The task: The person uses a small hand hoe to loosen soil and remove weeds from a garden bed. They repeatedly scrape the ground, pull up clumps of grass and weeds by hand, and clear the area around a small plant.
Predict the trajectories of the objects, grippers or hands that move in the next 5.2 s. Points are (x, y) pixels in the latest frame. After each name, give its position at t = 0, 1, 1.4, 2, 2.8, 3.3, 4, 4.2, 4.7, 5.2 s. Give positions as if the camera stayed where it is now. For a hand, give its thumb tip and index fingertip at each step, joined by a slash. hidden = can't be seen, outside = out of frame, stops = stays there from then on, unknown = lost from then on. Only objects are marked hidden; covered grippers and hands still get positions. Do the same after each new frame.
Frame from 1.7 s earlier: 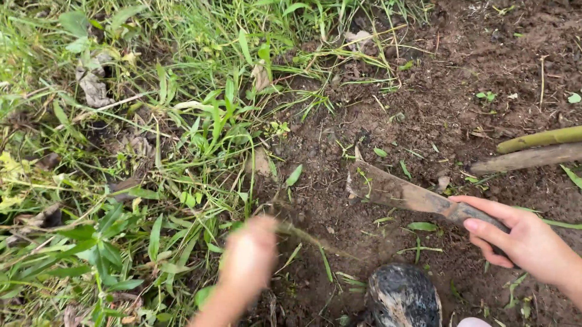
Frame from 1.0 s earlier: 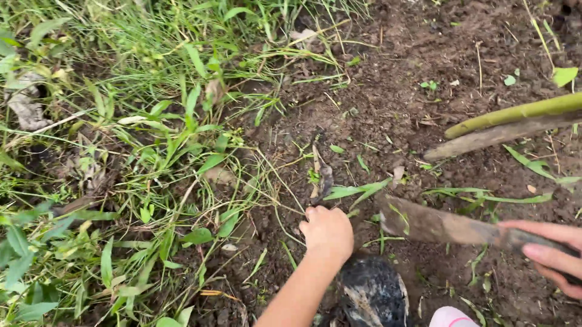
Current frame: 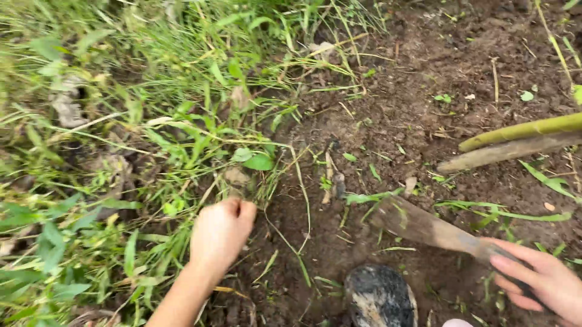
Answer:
muddy broad-bladed weeding knife: (457, 240) (399, 201) (406, 208) (381, 182) (358, 185) (338, 208) (272, 211) (303, 203) (296, 209) (287, 204)
left hand: (248, 200)/(240, 215) (246, 152)/(240, 139) (332, 181)/(327, 175) (247, 154)/(242, 157) (121, 148)/(118, 152) (235, 224)/(214, 180) (83, 218)/(87, 223) (85, 240)/(77, 223) (171, 233)/(176, 226) (176, 214)/(169, 207)
right hand: (491, 261)/(477, 248) (424, 217)/(414, 214) (438, 230)/(429, 223) (414, 210)/(411, 195) (385, 203)/(379, 199) (368, 214)/(361, 203) (301, 223)/(295, 207) (334, 207)/(327, 193) (321, 213)/(314, 199) (295, 204)/(293, 201)

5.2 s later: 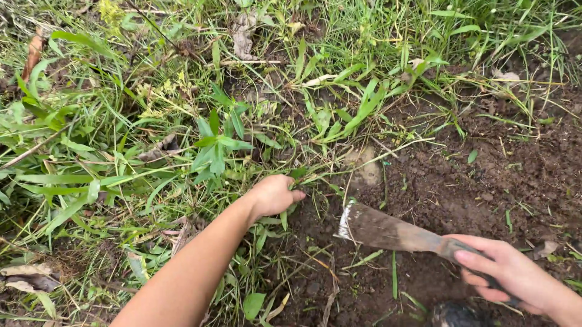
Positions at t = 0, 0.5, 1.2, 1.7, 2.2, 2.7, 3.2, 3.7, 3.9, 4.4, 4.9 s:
muddy broad-bladed weeding knife: (420, 240) (410, 226) (427, 220) (376, 196) (439, 193) (354, 212) (266, 231) (25, 237) outside outside (69, 76)
bunch of long leafy weeds: (355, 118) (355, 118) (336, 129) (327, 126) (217, 200) (223, 209) (186, 229) outside outside outside outside
heap of pulled green weeds: (55, 154) (55, 154) (55, 154) (55, 154) (55, 154) (55, 154) (55, 154) (55, 154) (55, 154) (55, 154) (36, 177)
left hand: (305, 197)/(293, 186) (252, 178)/(246, 173) (314, 168)/(313, 158) (296, 172)/(297, 165) (175, 251)/(166, 238) (190, 267)/(190, 236) (180, 265)/(168, 242) outside outside outside outside
right hand: (437, 245)/(424, 239) (436, 243)/(426, 229) (467, 241)/(452, 229) (415, 212)/(402, 205) (468, 203)/(448, 176) (286, 217)/(288, 200) (274, 255)/(275, 218) (58, 278)/(60, 225) outside outside (84, 98)/(89, 78)

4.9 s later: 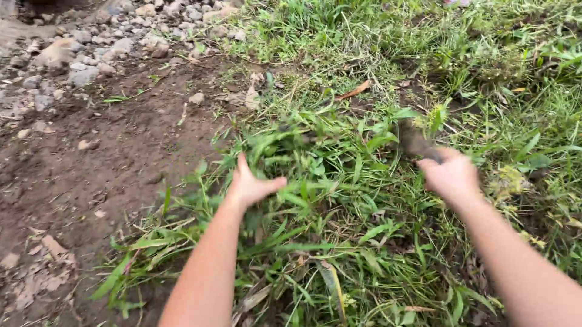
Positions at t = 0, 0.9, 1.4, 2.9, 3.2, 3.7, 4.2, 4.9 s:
muddy broad-bladed weeding knife: (418, 145) (207, 195) (442, 265) outside outside outside outside outside
heap of pulled green weeds: (318, 163) (135, 191) (154, 196) stops
left hand: (286, 183)/(233, 151) (133, 180)/(76, 174) (310, 288)/(332, 237) (496, 320)/(512, 309) (477, 265)/(485, 251) (495, 273)/(478, 270) (483, 269)/(462, 253) (466, 282)/(450, 283)
right hand: (418, 163)/(422, 151) (206, 212)/(209, 196) (441, 299)/(457, 277) outside outside outside outside outside

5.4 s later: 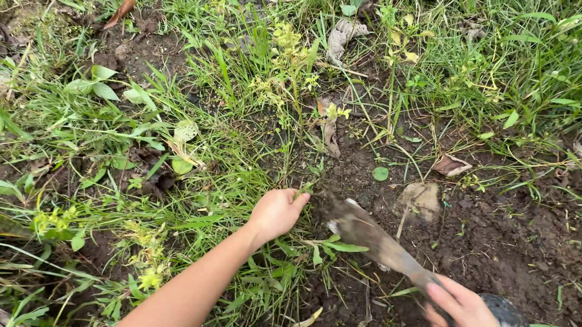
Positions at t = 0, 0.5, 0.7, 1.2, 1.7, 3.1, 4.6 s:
muddy broad-bladed weeding knife: (387, 250) (411, 257) (377, 248) (402, 267) (397, 271) (390, 254) (409, 233)
clump of thin grass with muddy roots: (236, 200) (236, 200) (236, 200) (236, 200) (250, 222) (245, 221) (255, 221)
left hand: (306, 195)/(296, 206) (250, 171)/(236, 169) (303, 190)/(304, 171) (307, 242)/(299, 227) (308, 243)/(297, 245) (298, 241)/(288, 246) (295, 249)/(291, 240)
right hand: (413, 269)/(404, 269) (453, 285)/(442, 277) (418, 276)/(408, 280) (451, 300)/(444, 293) (433, 295)/(428, 291) (429, 279)/(421, 260) (445, 245)/(438, 239)

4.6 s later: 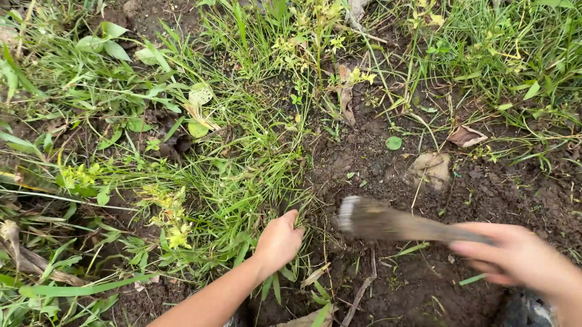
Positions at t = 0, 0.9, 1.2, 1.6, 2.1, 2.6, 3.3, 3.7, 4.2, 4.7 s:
muddy broad-bladed weeding knife: (414, 228) (375, 218) (418, 224) (396, 217) (407, 217) (356, 230) (408, 230) (370, 233) (377, 236) (383, 231)
clump of thin grass with muddy roots: (259, 200) (249, 199) (237, 202) (225, 210) (224, 220) (211, 236) (203, 245) (185, 253) (176, 247) (180, 245)
left hand: (297, 231)/(293, 223) (294, 225)/(288, 211) (286, 230)/(278, 211) (272, 239)/(262, 217) (257, 271)/(263, 259) (250, 301)/(264, 298) (266, 261)/(264, 246) (248, 266)/(252, 260) (241, 268)/(247, 260) (240, 271)/(256, 254)
right hand: (449, 243)/(443, 237) (409, 234)/(405, 229) (447, 240)/(440, 228) (437, 234)/(431, 218) (429, 226)/(425, 219) (388, 238)/(382, 229) (439, 241)/(431, 229) (412, 244)/(407, 232) (410, 246)/(403, 228) (408, 239)/(402, 227)

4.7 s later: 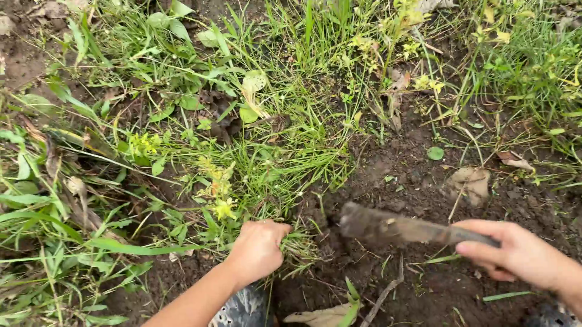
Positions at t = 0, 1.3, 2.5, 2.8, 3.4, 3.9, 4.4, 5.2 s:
muddy broad-bladed weeding knife: (418, 232) (397, 223) (381, 201) (395, 208) (387, 225) (392, 220) (391, 204) (347, 192)
clump of thin grass with muddy roots: (273, 209) (285, 153) (291, 165) (248, 203) (261, 211) (281, 188) (289, 190) (262, 205)
left hand: (271, 248)/(287, 234) (314, 187)/(334, 155) (303, 180)/(308, 176) (247, 232)/(251, 220) (256, 247)/(266, 234) (280, 206)/(294, 157) (284, 195)/(285, 191) (254, 247)/(267, 216)
right hand: (447, 242)/(438, 231) (427, 252)/(421, 249) (390, 219)/(387, 214) (437, 254)/(439, 242) (417, 246)/(413, 237) (417, 253)/(416, 245) (414, 230)/(411, 220) (376, 217)/(373, 208)

